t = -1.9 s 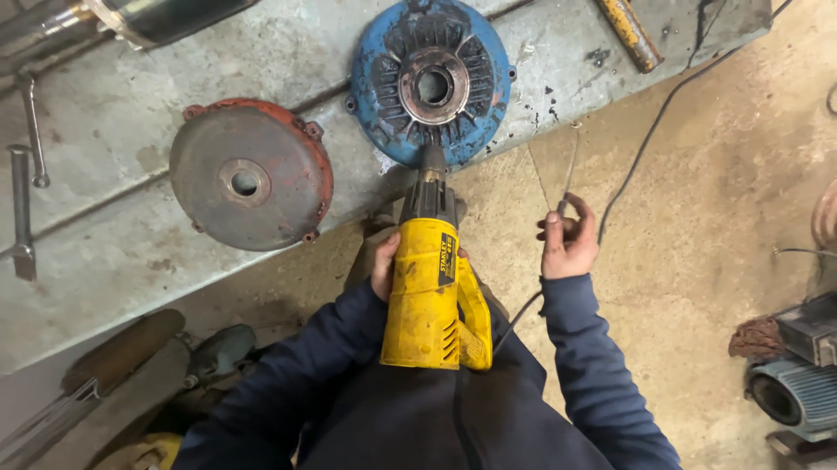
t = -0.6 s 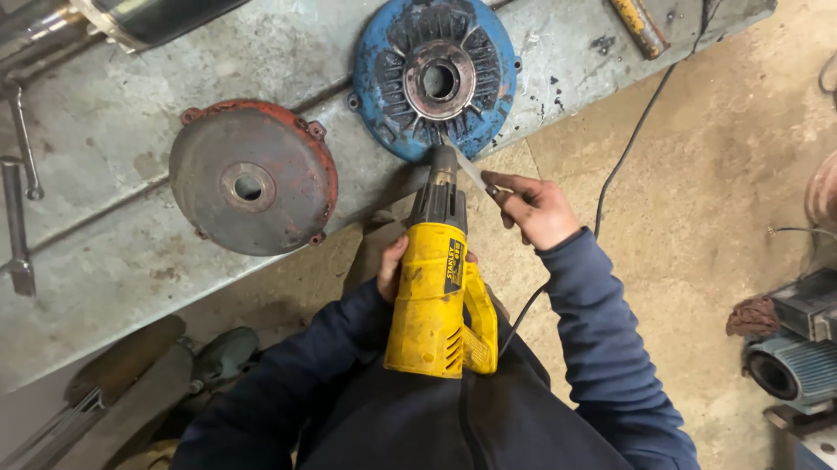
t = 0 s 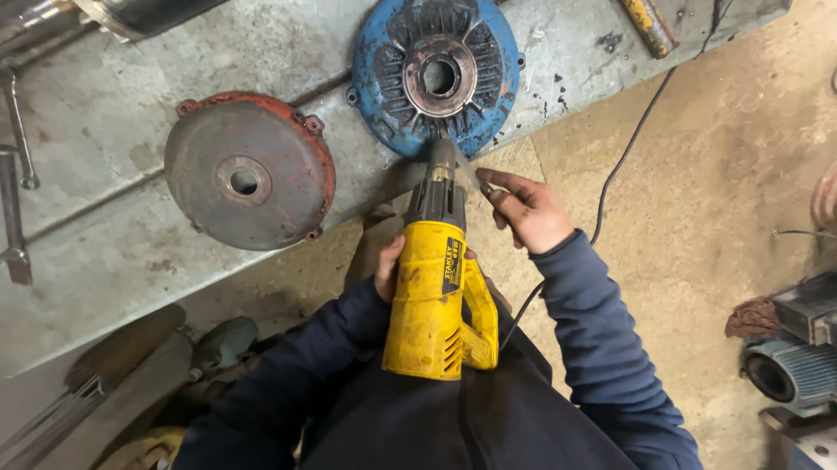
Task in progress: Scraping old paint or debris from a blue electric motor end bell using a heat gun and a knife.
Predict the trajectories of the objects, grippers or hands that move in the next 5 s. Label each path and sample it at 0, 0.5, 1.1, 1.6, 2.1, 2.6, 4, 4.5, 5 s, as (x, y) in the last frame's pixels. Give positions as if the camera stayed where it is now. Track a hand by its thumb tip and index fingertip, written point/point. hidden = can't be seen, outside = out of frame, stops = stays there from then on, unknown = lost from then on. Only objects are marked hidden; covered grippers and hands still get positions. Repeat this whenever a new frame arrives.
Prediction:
dark-handled knife: (480, 183) (467, 183) (558, 167) (532, 186) (508, 195) (481, 186) (470, 192) (470, 186) (478, 188)
right hand: (495, 196)/(479, 177) (480, 204)/(473, 180) (546, 192)/(548, 181) (525, 194)/(530, 196) (511, 215)/(498, 204) (489, 212)/(489, 181) (477, 232)/(478, 195) (481, 221)/(478, 186) (490, 220)/(485, 192)

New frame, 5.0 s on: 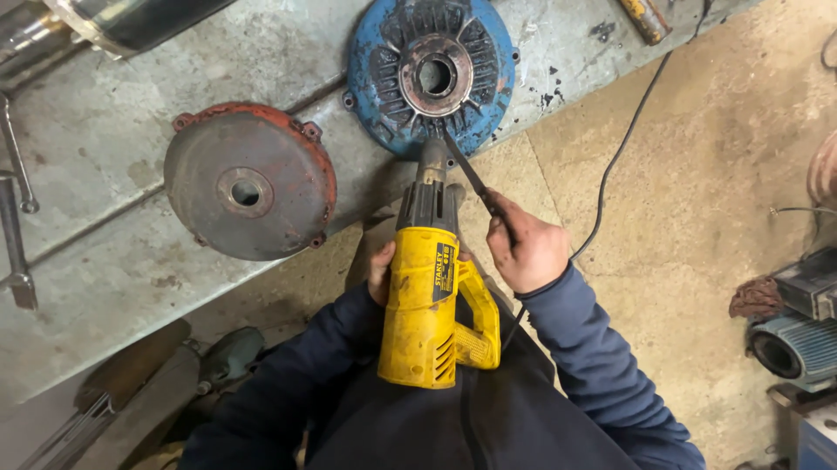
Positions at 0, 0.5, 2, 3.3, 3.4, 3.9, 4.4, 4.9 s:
right hand: (493, 221)/(487, 193) (492, 223)/(486, 194) (496, 212)/(491, 184) (511, 204)/(499, 180) (513, 207)/(502, 182) (505, 211)/(496, 184) (511, 211)/(502, 186) (510, 217)/(500, 194)

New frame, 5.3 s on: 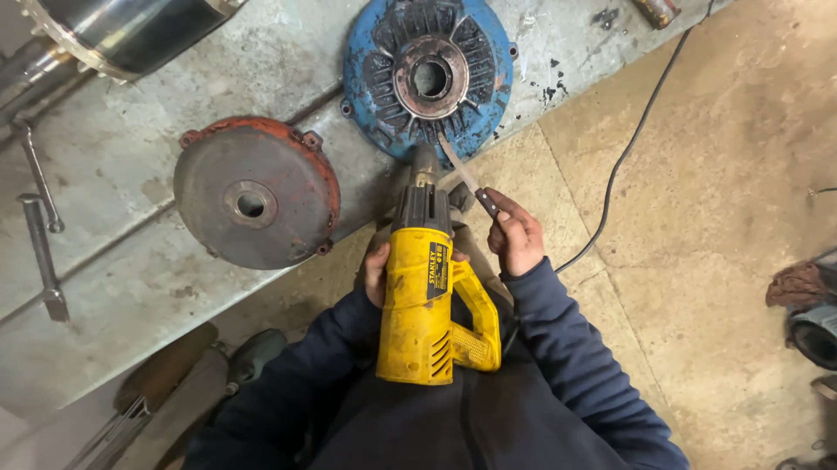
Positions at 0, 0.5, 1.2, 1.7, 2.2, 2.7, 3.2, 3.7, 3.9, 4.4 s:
dark-handled knife: (476, 191) (517, 182) (484, 189) (471, 189) (479, 196) (486, 194) (483, 192) (476, 187) (476, 184) (470, 187)
right hand: (503, 216)/(488, 192) (538, 201)/(519, 178) (504, 214)/(495, 191) (492, 211)/(479, 189) (500, 220)/(491, 197) (505, 228)/(500, 194) (498, 231)/(492, 194) (490, 230)/(486, 193) (490, 228)/(485, 190) (480, 237)/(476, 193)

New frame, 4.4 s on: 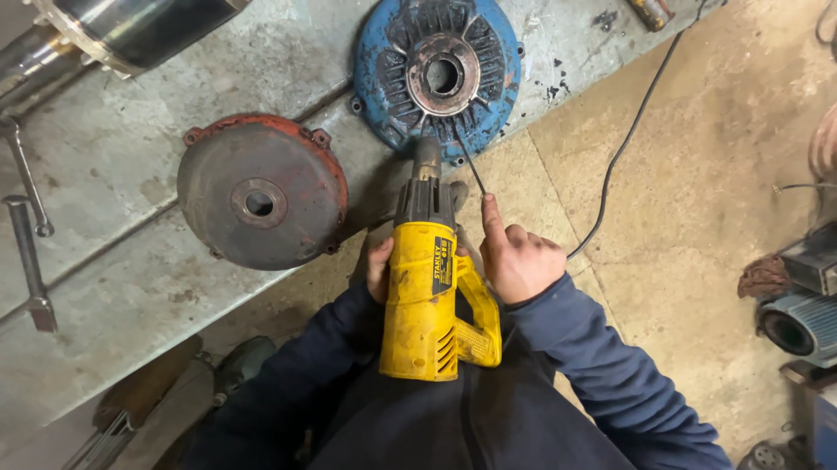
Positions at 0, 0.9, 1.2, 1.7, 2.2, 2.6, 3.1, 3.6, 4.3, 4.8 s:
yellow heat gun: (422, 281) (416, 283) (415, 282) (420, 280) (429, 289) (432, 289) (430, 289) (429, 288) (432, 285) (439, 287)
dark-handled knife: (481, 187) (498, 187) (502, 188) (505, 189) (504, 190) (499, 192) (486, 188) (496, 190) (558, 165) (542, 208)
left hand: (386, 234)/(449, 230) (379, 235)/(444, 229) (376, 234)/(443, 228) (382, 232)/(447, 229) (396, 241)/(461, 240) (398, 242)/(462, 240) (396, 243)/(460, 241) (395, 242)/(459, 238) (400, 238)/(462, 238) (412, 233)/(471, 239)
right hand: (491, 236)/(488, 193) (512, 225)/(506, 186) (521, 221)/(515, 188) (523, 218)/(518, 191) (522, 216)/(516, 187) (516, 213)/(510, 193) (497, 213)/(496, 192) (516, 215)/(506, 195) (567, 191)/(555, 182) (547, 221)/(537, 220)

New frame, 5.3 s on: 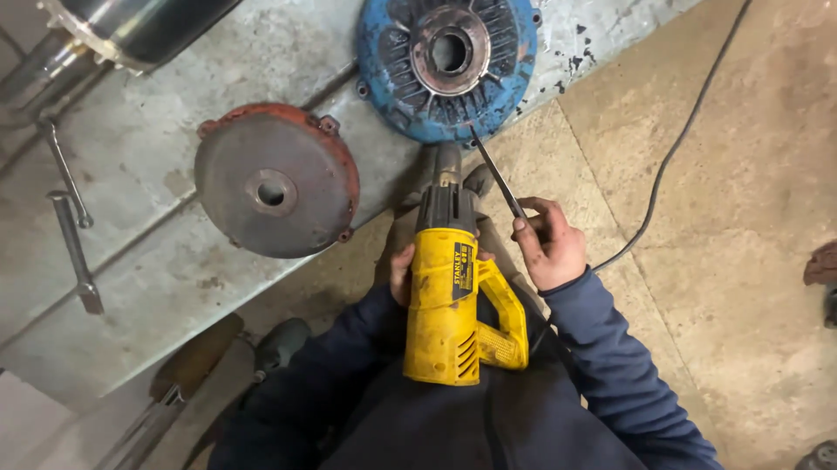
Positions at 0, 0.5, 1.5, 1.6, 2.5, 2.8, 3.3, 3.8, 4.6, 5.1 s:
yellow heat gun: (445, 287) (442, 287) (429, 281) (428, 280) (433, 279) (431, 278) (434, 279) (438, 284) (445, 287) (461, 292)
dark-handled knife: (506, 192) (502, 176) (496, 174) (496, 172) (502, 169) (499, 173) (507, 171) (504, 170) (551, 174) (551, 190)
left hand: (408, 239)/(474, 233) (409, 239)/(475, 238) (394, 229)/(460, 233) (392, 228)/(459, 230) (403, 226)/(469, 237) (400, 226)/(467, 234) (400, 226)/(470, 233) (406, 233)/(471, 231) (413, 237)/(479, 234) (422, 249)/(488, 237)
right hand: (517, 222)/(524, 202) (512, 203)/(512, 178) (510, 196)/(509, 174) (504, 197)/(502, 175) (513, 189)/(509, 172) (514, 189)/(511, 172) (524, 184)/(513, 177) (524, 183)/(513, 173) (553, 192)/(560, 190) (550, 203)/(560, 199)

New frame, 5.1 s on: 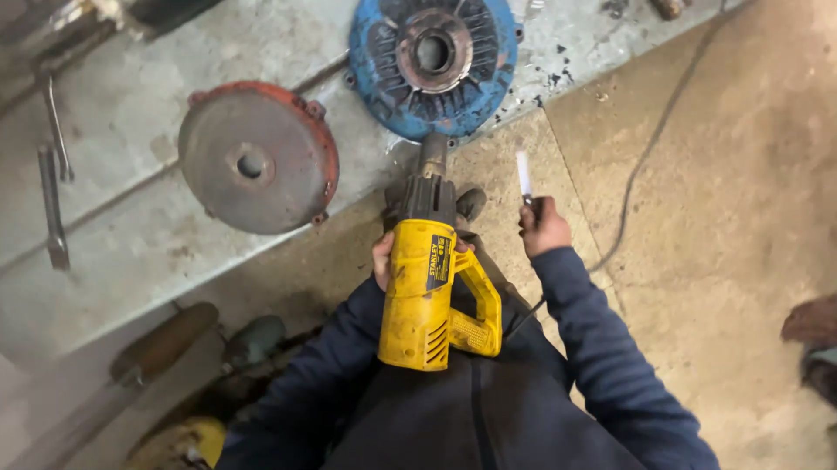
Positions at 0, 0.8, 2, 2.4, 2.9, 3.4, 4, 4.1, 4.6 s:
yellow heat gun: (422, 277) (425, 251) (402, 230) (397, 235) (407, 238) (406, 237) (404, 249) (406, 258) (414, 290)
dark-handled knife: (526, 193) (494, 174) (487, 159) (496, 163) (492, 160) (493, 161) (490, 158) (491, 166) (492, 175)
left hand: (387, 229)/(454, 225) (393, 203)/(456, 214) (381, 174)/(446, 193) (377, 180)/(447, 210) (388, 181)/(454, 214) (384, 183)/(450, 211) (382, 187)/(445, 225) (383, 196)/(446, 228) (391, 218)/(454, 244)
right hand: (524, 205)/(534, 202) (505, 206)/(506, 172) (497, 186)/(501, 162) (506, 193)/(507, 162) (504, 183)/(504, 157) (506, 187)/(504, 157) (505, 187)/(502, 157) (504, 186)/(501, 163) (504, 192)/(500, 173)

